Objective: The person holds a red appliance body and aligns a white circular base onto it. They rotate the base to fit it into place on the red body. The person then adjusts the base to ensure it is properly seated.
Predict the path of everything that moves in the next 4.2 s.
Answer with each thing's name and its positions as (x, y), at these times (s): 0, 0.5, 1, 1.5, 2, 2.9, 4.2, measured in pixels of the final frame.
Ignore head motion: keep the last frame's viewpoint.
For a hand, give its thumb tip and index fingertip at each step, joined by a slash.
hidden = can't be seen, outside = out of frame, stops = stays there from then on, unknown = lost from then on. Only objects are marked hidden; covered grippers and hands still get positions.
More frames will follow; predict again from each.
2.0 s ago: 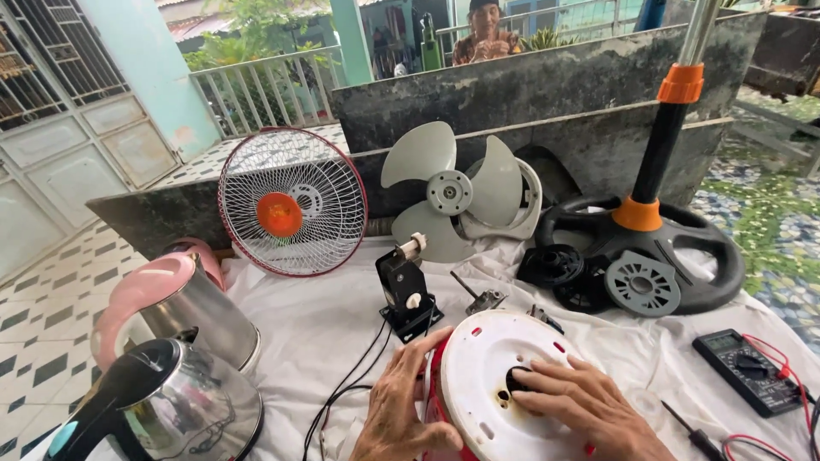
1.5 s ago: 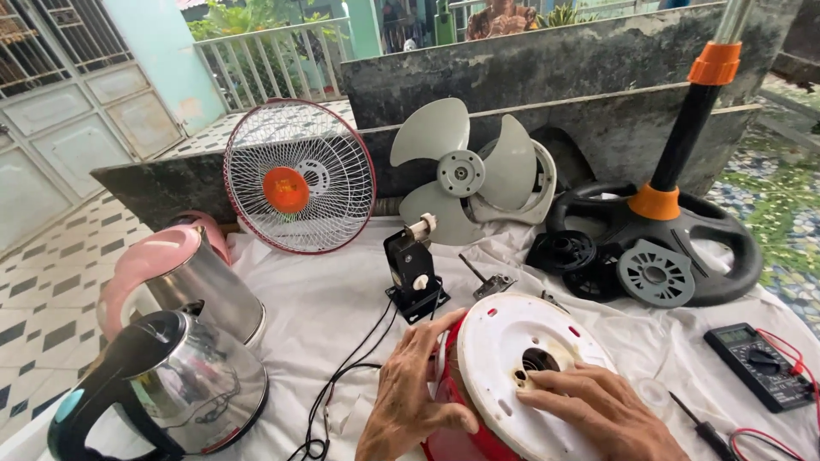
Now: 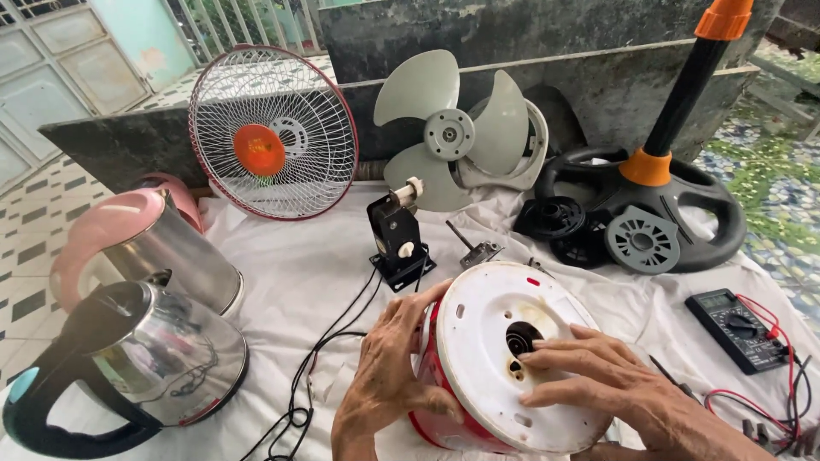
red kettle body: (451, 403) (451, 396) (443, 384) (439, 383) (426, 403) stops
white circular kettle base: (523, 351) (526, 349) (537, 345) (542, 342) (543, 342) (543, 348) (535, 352)
left hand: (465, 419)/(444, 284) (474, 423)/(447, 280) (478, 430)/(456, 283) (465, 430)/(456, 288) (448, 381)/(445, 303) (432, 351)/(439, 310) (433, 353)/(438, 313)
right hand: (565, 456)/(521, 402) outside/(522, 402) (588, 431)/(541, 403) (580, 421)/(541, 399) (576, 417)/(543, 399) (602, 434)/(552, 408) (592, 450)/(541, 410)

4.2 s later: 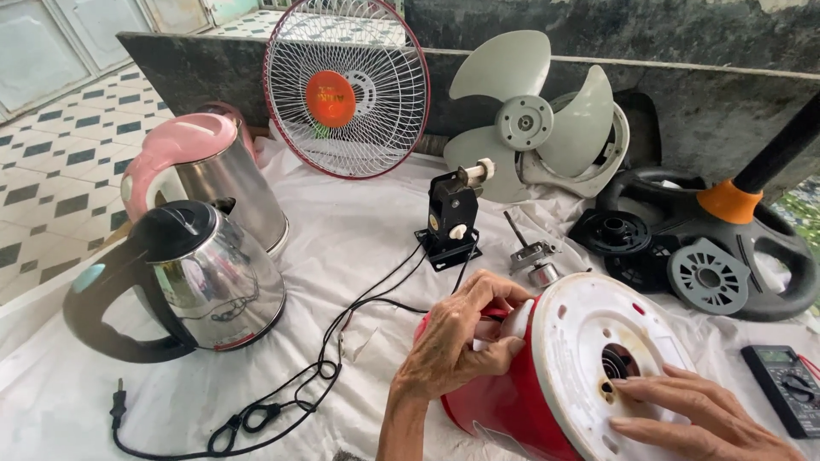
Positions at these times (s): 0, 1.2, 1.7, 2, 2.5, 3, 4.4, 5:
red kettle body: (502, 394) (515, 392) (506, 391) (508, 390) (521, 390) (539, 410) (532, 409) (532, 411)
white circular kettle base: (612, 366) (614, 368) (616, 366) (615, 365) (592, 334) (603, 336) (585, 329) (579, 327)
left hand: (515, 342)/(524, 303) (522, 334)/(527, 301) (518, 341)/(530, 301) (524, 335)/(532, 300) (507, 308)/(511, 279) (519, 322)/(512, 270) (501, 333)/(503, 267) (533, 406)/(514, 270)
right hand: outside/(609, 426) outside/(609, 428) outside/(601, 426) outside/(604, 411) (611, 439)/(583, 361) (644, 437)/(606, 360) (638, 437)/(601, 389) (628, 424)/(601, 389)

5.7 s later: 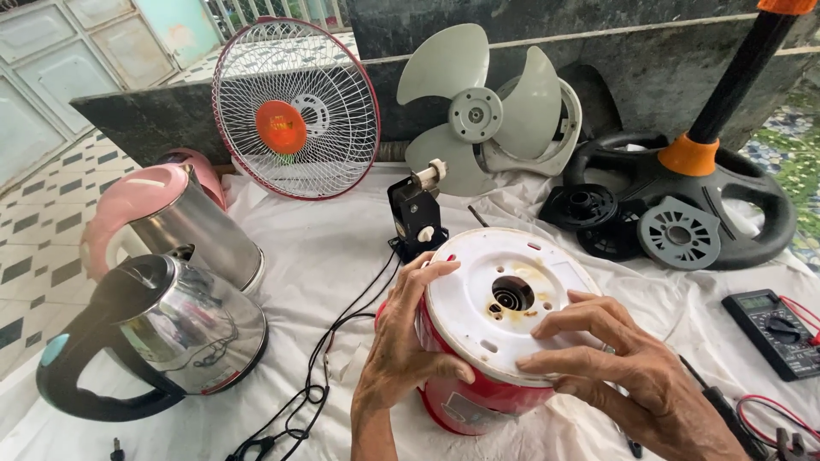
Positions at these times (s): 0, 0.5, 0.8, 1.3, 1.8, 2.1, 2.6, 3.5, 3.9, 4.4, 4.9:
red kettle body: (471, 391) (476, 381) (480, 368) (478, 373) (482, 373) (482, 372) (480, 375) (487, 379) (484, 381) (478, 374) (481, 369)
white circular kettle base: (510, 303) (505, 288) (502, 272) (508, 272) (514, 274) (516, 274) (514, 277) (524, 283) (523, 282) (530, 282) (538, 279)
left hand: (476, 382)/(452, 266) (457, 353)/(445, 266) (461, 336)/(447, 267) (474, 339)/(444, 256) (484, 341)/(434, 246) (485, 339)/(433, 247) (485, 351)/(433, 249) (483, 353)/(462, 273) (490, 353)/(464, 270) (456, 311)/(444, 261) (460, 300)/(455, 269)
right hand: (563, 385)/(525, 370) (558, 366)/(535, 342) (568, 335)/(542, 312) (553, 343)/(521, 314) (543, 336)/(518, 314) (542, 338)/(516, 318) (535, 346)/(509, 321) (534, 366)/(510, 326) (522, 360)/(502, 320) (525, 359)/(508, 320) (519, 352)/(508, 313)

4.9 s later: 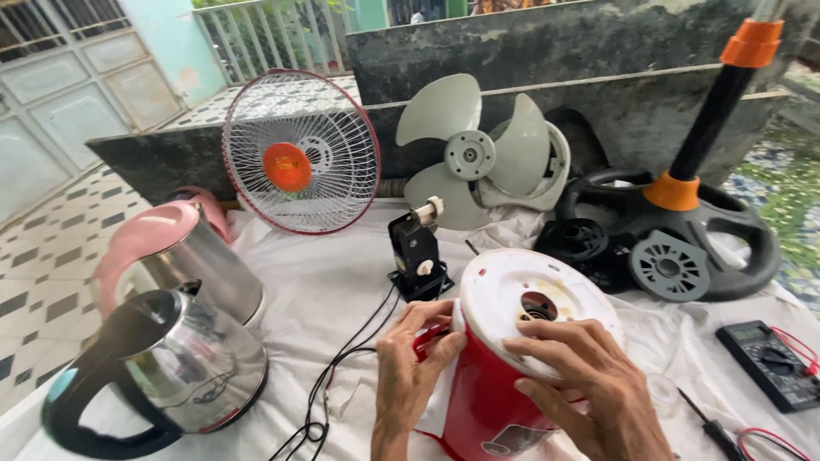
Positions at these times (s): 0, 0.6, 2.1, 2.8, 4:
white circular kettle base: (538, 311) (550, 313) (553, 338) (550, 332) (559, 334)
right hand: (522, 382)/(511, 344) (526, 383)/(525, 338) (547, 420)/(532, 360) (549, 424)/(526, 359) (556, 410)/(539, 356)

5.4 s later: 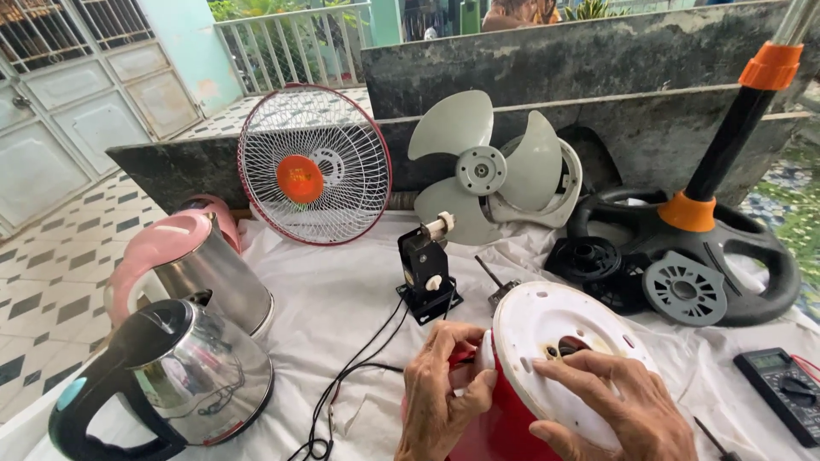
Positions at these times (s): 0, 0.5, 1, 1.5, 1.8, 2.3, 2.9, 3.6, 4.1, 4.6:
red kettle body: (497, 425) (506, 423) (506, 435) (505, 436) (505, 437) (499, 431) (517, 435) (523, 446) (526, 446) (512, 453)
white circular kettle base: (571, 359) (580, 363) (581, 365) (576, 368) (578, 369) (574, 367) (559, 350) (580, 365) (587, 369) (593, 389)
left hand: (486, 380)/(484, 342) (496, 381)/(486, 347) (495, 385)/(490, 345) (486, 382)/(486, 344) (487, 384)/(488, 344) (485, 380)/(487, 343) (493, 379)/(480, 336) (498, 395)/(504, 333) (498, 401)/(505, 337) (491, 407)/(508, 348)
right hand: (535, 425)/(542, 363) (536, 421)/(543, 368) (545, 431)/(547, 372) (548, 435)/(544, 380) (548, 439)/(543, 381) (549, 437)/(536, 384) (571, 419)/(534, 380) (583, 435)/(560, 382) (593, 457)/(576, 385) outside/(581, 403)

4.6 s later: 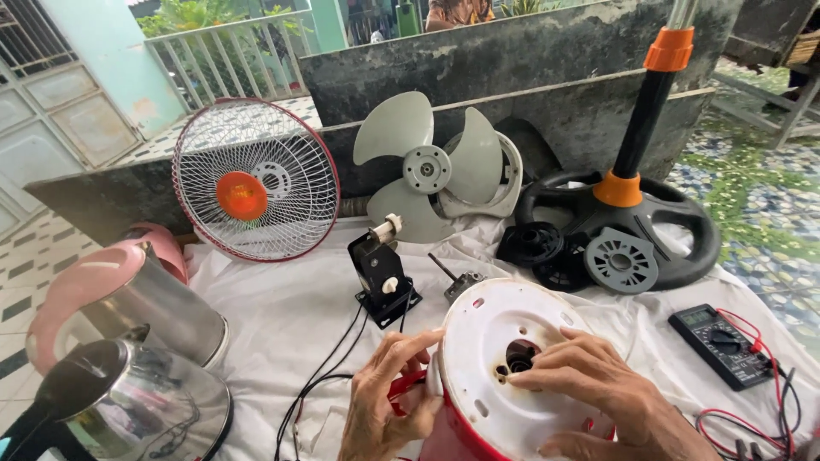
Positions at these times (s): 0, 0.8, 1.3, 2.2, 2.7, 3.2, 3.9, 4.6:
red kettle body: (451, 435) (456, 440) (460, 432) (462, 431) (459, 432) (461, 432) (458, 430) (455, 419)
white circular kettle base: (521, 362) (533, 376) (527, 361) (527, 358) (525, 357) (528, 357) (524, 354) (518, 346)
left hand: (431, 395)/(440, 335) (447, 400)/(454, 343) (443, 388)/(443, 335) (449, 385)/(438, 356) (448, 386)/(438, 355) (450, 387)/(443, 356) (454, 384)/(441, 353) (447, 369)/(440, 337)
right hand: (538, 438)/(511, 377) (546, 439)/(511, 387) (534, 448)/(508, 383) (535, 438)/(506, 378) (533, 434)/(503, 376) (530, 433)/(502, 367) (522, 432)/(499, 366) (510, 417)/(488, 353)

